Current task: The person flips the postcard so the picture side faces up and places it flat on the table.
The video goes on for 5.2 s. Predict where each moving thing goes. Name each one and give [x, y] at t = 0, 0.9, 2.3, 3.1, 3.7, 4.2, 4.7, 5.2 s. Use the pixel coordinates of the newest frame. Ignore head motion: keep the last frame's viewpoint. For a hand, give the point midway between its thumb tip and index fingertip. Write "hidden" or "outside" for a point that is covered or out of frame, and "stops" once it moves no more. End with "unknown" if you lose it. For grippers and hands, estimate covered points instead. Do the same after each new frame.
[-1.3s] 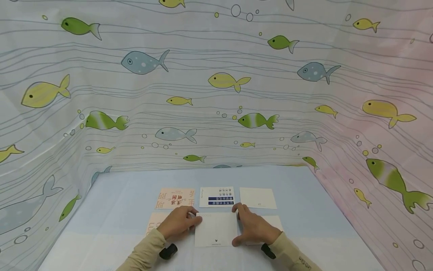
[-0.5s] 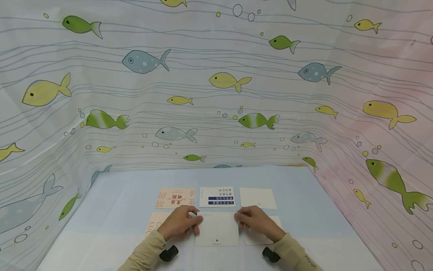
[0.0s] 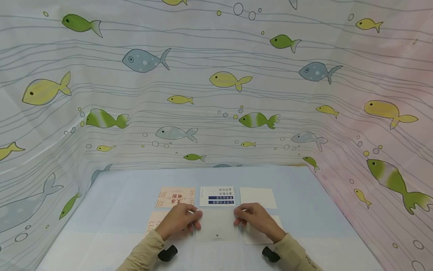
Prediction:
postcard with blue floral print: [217, 224] [219, 214] [218, 230] [217, 226] stops
left hand: [197, 216] [199, 216] [199, 241] [199, 238] [198, 237] [200, 235] [201, 230] [222, 207]
right hand: [230, 214] [232, 214] [230, 241] [230, 239] [229, 238] [229, 237] [231, 230] [248, 215]

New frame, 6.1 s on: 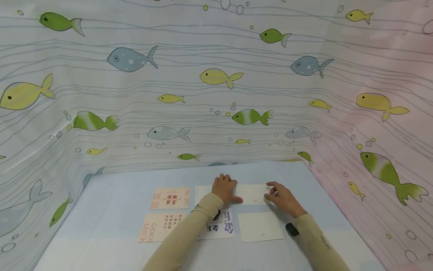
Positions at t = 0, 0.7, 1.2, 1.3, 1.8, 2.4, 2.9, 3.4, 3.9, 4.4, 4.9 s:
left hand: [236, 193] [235, 195] [235, 194] [235, 192] [237, 185] [237, 185] [238, 187] [238, 186] [240, 191] [241, 202] [241, 211]
right hand: [262, 191] [264, 192] [264, 191] [265, 190] [267, 190] [269, 188] [267, 192] [267, 188] [268, 189] [270, 197] [271, 206]

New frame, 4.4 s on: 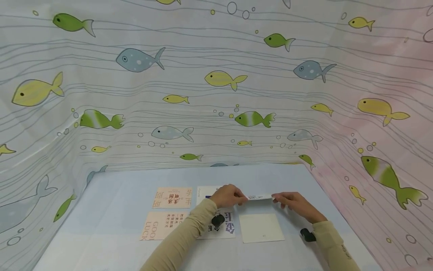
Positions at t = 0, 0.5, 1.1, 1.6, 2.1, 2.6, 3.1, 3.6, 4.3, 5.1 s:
left hand: [243, 203] [243, 211] [241, 209] [240, 205] [239, 203] [239, 202] [237, 197] [241, 219] [239, 228] [240, 220]
right hand: [272, 198] [272, 207] [269, 207] [268, 202] [267, 201] [267, 201] [274, 198] [272, 205] [270, 222] [273, 221]

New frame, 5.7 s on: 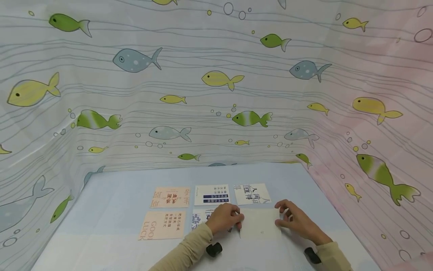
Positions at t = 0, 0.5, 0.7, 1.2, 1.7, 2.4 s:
red postcard with white back: [260, 224] [261, 224] [261, 221] [261, 216] [261, 210] [261, 219]
left hand: [240, 219] [240, 217] [241, 214] [242, 211] [242, 210] [245, 226]
right hand: [273, 215] [275, 215] [275, 214] [276, 210] [275, 207] [277, 223]

